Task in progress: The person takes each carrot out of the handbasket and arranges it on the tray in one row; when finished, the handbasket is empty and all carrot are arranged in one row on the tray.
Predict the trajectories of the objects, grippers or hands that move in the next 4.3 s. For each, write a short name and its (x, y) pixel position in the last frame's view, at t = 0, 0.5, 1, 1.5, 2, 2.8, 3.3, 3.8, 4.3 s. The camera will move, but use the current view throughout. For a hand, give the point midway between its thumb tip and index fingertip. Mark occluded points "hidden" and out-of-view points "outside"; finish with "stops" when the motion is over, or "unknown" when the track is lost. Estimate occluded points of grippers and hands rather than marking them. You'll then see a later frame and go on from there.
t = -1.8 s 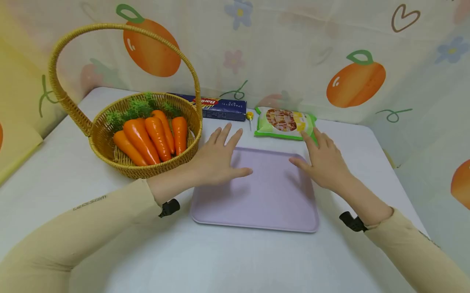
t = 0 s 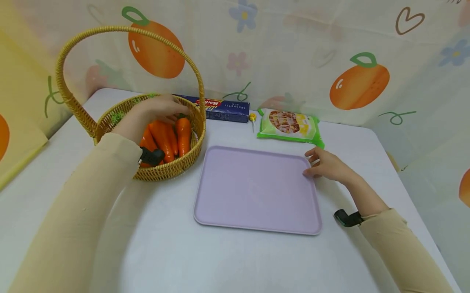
orange toy carrot: (184, 135) (186, 136) (186, 137) (187, 137) (187, 135) (180, 116) (202, 134) (229, 150) (249, 163)
left hand: (186, 115) (188, 123) (189, 127) (191, 129) (191, 126) (181, 96) (203, 112) (231, 127) (250, 141)

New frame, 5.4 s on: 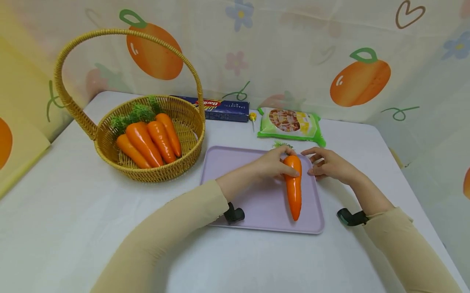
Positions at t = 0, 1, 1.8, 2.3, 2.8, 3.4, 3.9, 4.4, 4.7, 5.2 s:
orange toy carrot: (294, 186) (299, 189) (304, 189) stops
left hand: (292, 165) (298, 171) (297, 171) (293, 166) (287, 158) (281, 137) (258, 116) (228, 91) (209, 86) (182, 86)

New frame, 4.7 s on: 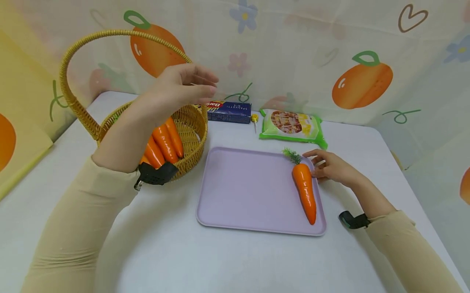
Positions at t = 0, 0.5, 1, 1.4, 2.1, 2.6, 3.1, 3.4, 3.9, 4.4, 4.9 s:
large orange toy carrot: (153, 151) (153, 151) (153, 151) (153, 151) (147, 143) (150, 144) (158, 141) (161, 141) stops
left hand: (213, 87) (185, 87) (165, 92) (147, 102) (138, 120) (146, 128) (152, 120) (151, 117) (154, 122) (154, 121) (156, 124)

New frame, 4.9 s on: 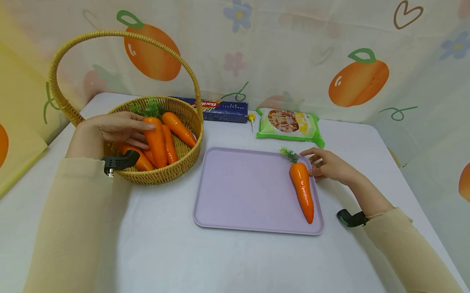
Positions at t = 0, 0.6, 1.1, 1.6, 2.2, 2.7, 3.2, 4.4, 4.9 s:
large orange toy carrot: (156, 141) (157, 139) (158, 135) (158, 121) (172, 108) (208, 117) (246, 139) (281, 179) (284, 190)
left hand: (152, 125) (154, 128) (157, 122) (155, 107) (165, 93) (202, 102) (240, 119) (278, 162) (281, 175)

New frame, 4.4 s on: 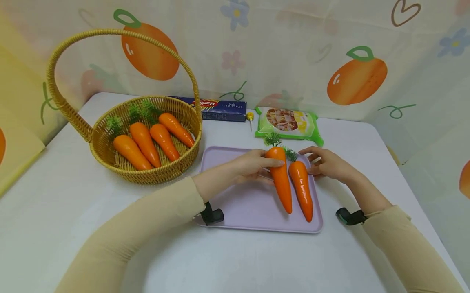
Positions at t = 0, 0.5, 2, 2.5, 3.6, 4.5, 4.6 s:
large orange toy carrot: (281, 177) (283, 189) (287, 191) stops
left hand: (276, 160) (280, 174) (279, 181) (276, 178) (272, 153) (219, 105) (215, 101)

